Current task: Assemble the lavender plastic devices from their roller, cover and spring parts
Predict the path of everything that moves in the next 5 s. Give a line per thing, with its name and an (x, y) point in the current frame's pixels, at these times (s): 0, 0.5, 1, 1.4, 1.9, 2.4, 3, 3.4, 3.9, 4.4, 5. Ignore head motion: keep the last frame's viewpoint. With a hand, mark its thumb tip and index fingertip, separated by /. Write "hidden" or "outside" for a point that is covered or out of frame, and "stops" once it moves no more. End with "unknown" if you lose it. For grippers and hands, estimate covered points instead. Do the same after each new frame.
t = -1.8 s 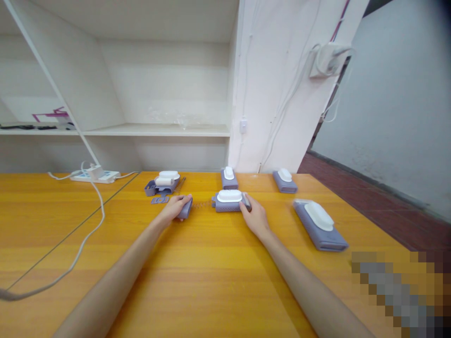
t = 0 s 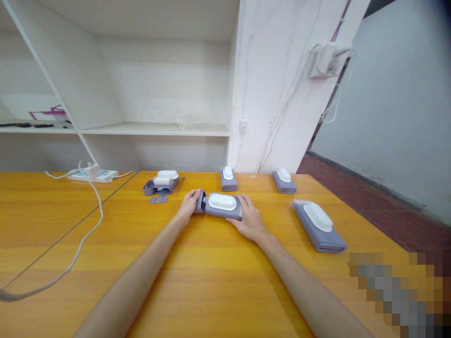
lavender device with white oval top: (223, 206) (223, 205) (224, 205) (222, 207) (220, 209) (220, 210) (223, 211) (227, 211) (232, 220) (223, 210) (211, 216)
left hand: (202, 189)/(204, 190) (204, 189)/(204, 191) (209, 195)/(206, 188) (206, 193)/(209, 192) (206, 193)/(211, 197) (208, 194)/(212, 199) (212, 199)/(214, 198) (227, 215)/(224, 200) (245, 239)/(238, 208) (260, 225)/(249, 206) (234, 230)/(227, 218)
right hand: (230, 218)/(235, 195) (230, 217)/(235, 195) (230, 219)/(234, 196) (231, 220)/(232, 197) (230, 222)/(231, 199) (230, 223)/(231, 201) (227, 223)/(231, 199) (234, 210)/(235, 195) (237, 205)/(241, 195) (249, 198)/(240, 198) (257, 195)/(246, 198)

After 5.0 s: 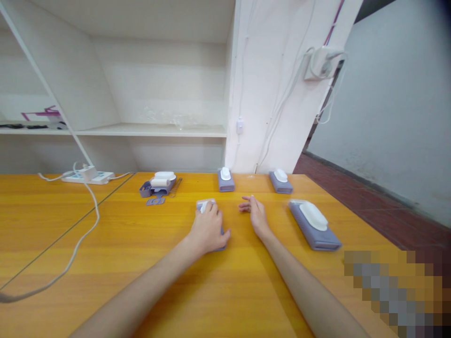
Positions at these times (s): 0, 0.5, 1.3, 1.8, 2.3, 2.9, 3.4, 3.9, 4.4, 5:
lavender device with white oval top: (208, 216) (128, 246) (128, 229) stops
lavender end cap: hidden (114, 273) (110, 258) stops
white oval cover: (165, 175) (165, 175) (165, 175) (165, 175) (172, 175) (172, 175) (173, 175) (172, 176) (176, 172) (199, 187)
thin wire spring: (178, 186) (178, 186) (178, 186) (178, 186) (178, 186) (178, 186) (178, 186) (178, 186) (178, 185) (213, 190)
left hand: (231, 230)/(225, 219) (145, 240)/(155, 226) (168, 185)/(159, 179) (179, 173)/(164, 168) (176, 178)/(168, 174) (175, 178)/(167, 176) (176, 178)/(163, 171) (175, 178)/(167, 174) (180, 175)/(173, 171) (212, 200)/(212, 197)

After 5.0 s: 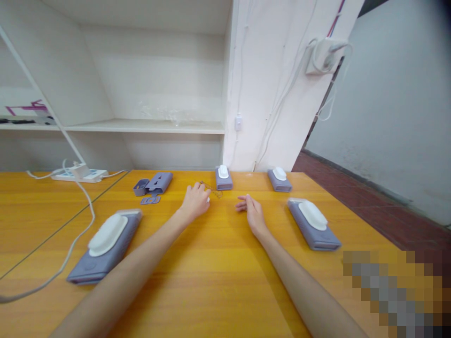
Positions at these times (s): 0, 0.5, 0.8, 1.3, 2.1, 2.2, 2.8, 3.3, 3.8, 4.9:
white oval cover: (193, 185) (217, 200) (228, 204) (228, 206) (228, 202) (228, 202) (232, 200) (231, 200) (239, 197) (242, 196)
white roller insert: hidden hidden hidden hidden (215, 201) (215, 202) (220, 202) (226, 208) (233, 207) (239, 205)
lavender slotted device body: (160, 182) (160, 182) (160, 182) (160, 182) (161, 178) (161, 179) (182, 184) (203, 203) (212, 203) (217, 208)
left hand: (209, 199)/(208, 196) (233, 222)/(230, 214) (238, 224)/(237, 211) (230, 215)/(222, 196) (176, 187)/(168, 183) (177, 188)/(171, 184) (196, 193)/(195, 193) (216, 217)/(218, 216) (211, 224)/(221, 217) (223, 215)/(218, 201)
right hand: (249, 194)/(239, 199) (249, 195)/(239, 199) (249, 194)/(239, 198) (241, 198)/(235, 200) (214, 226)/(209, 212) (214, 225)/(210, 212) (221, 217)/(217, 206) (227, 212)/(225, 206) (233, 209)/(234, 200) (239, 207)/(242, 201)

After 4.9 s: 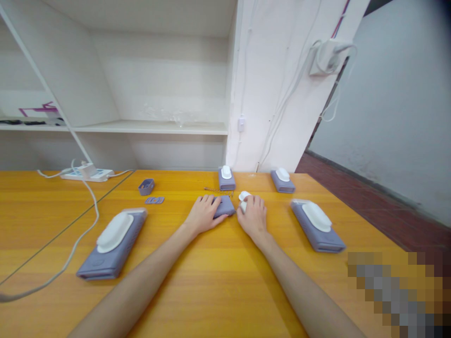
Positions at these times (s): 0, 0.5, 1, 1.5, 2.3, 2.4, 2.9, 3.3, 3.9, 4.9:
right hand: (242, 207)/(245, 201) (242, 205)/(244, 198) (244, 203)/(243, 198) (245, 200)/(244, 193) (244, 200)/(240, 195) (244, 199)/(242, 195) (240, 203)/(238, 194) stops

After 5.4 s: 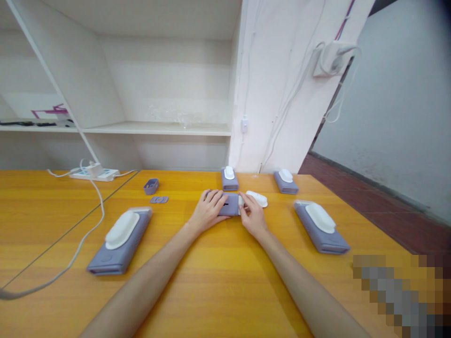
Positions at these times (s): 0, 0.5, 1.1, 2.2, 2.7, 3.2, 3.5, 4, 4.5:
white roller insert: (240, 204) (241, 205) (241, 205) (240, 204) (238, 200) (233, 193) (228, 189) (227, 187) (233, 194)
lavender slotted device body: (226, 205) (227, 206) (226, 206) (225, 205) (224, 202) (221, 198) (218, 195) (216, 194) (221, 199)
clear plastic cap: hidden hidden hidden hidden hidden hidden hidden (228, 217) (237, 209)
left hand: (229, 217)/(229, 197) (231, 221)/(229, 198) (231, 221)/(228, 198) (229, 217)/(226, 196) (228, 214)/(224, 193) (225, 209)/(218, 190) (223, 205)/(214, 188) (223, 204)/(213, 186) (226, 210)/(219, 191)
right hand: (241, 206)/(238, 193) (243, 205)/(239, 193) (243, 203)/(241, 195) (230, 215)/(238, 195) (232, 212)/(238, 192) (252, 203)/(253, 197) (248, 206)/(252, 199) (227, 221)/(229, 208) (234, 210)/(240, 198)

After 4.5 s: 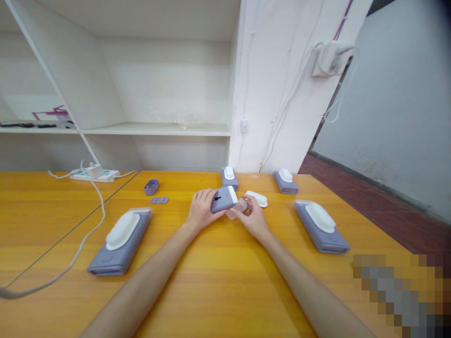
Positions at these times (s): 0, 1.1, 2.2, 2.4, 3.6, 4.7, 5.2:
white oval cover: (257, 198) (257, 198) (257, 198) (257, 198) (251, 197) (228, 203) (226, 203)
white roller insert: (233, 194) (240, 208) (239, 207) (239, 207) (241, 211) hidden hidden
lavender slotted device body: (221, 199) (226, 209) (226, 210) (227, 210) (228, 211) (225, 214) (227, 215)
left hand: (226, 210)/(218, 191) (229, 222)/(227, 200) (231, 224)/(228, 201) (231, 225)/(228, 202) (231, 225)/(231, 204) (231, 222)/(226, 193) (220, 207)/(225, 197)
right hand: (233, 211)/(240, 198) (241, 203)/(243, 198) (238, 204)/(239, 201) (240, 203)/(239, 202) (254, 202)/(255, 193) (235, 209)/(232, 201) (235, 210)/(230, 199)

